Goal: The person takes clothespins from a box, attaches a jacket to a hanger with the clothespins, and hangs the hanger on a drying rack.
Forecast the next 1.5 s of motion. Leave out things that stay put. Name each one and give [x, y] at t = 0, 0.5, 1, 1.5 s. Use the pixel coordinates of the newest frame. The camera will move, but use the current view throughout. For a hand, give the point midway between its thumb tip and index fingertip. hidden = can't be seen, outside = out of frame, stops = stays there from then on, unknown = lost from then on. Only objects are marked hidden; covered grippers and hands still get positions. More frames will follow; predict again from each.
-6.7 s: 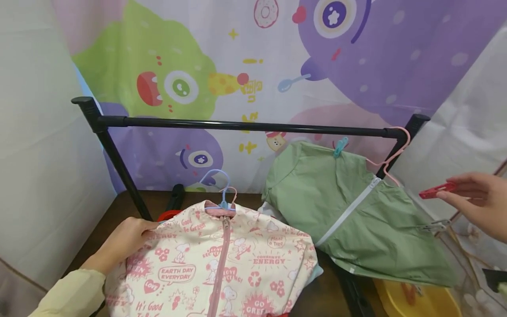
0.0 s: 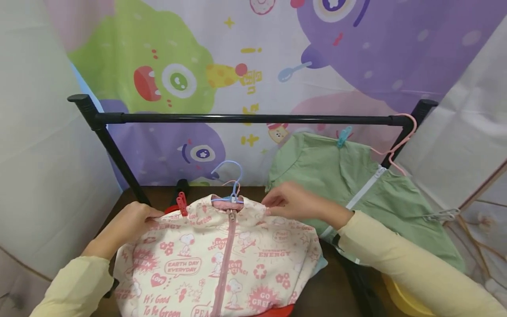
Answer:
right hand: [262, 207] [289, 206] [312, 212] [348, 209]

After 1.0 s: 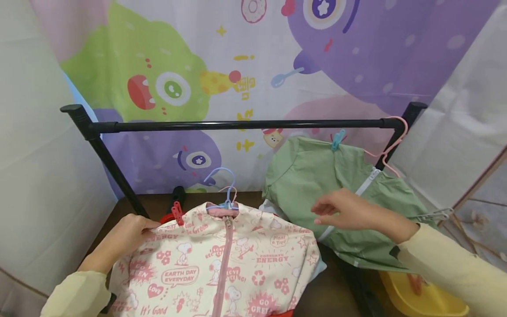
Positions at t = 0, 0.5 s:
right hand: [308, 215] [344, 211]

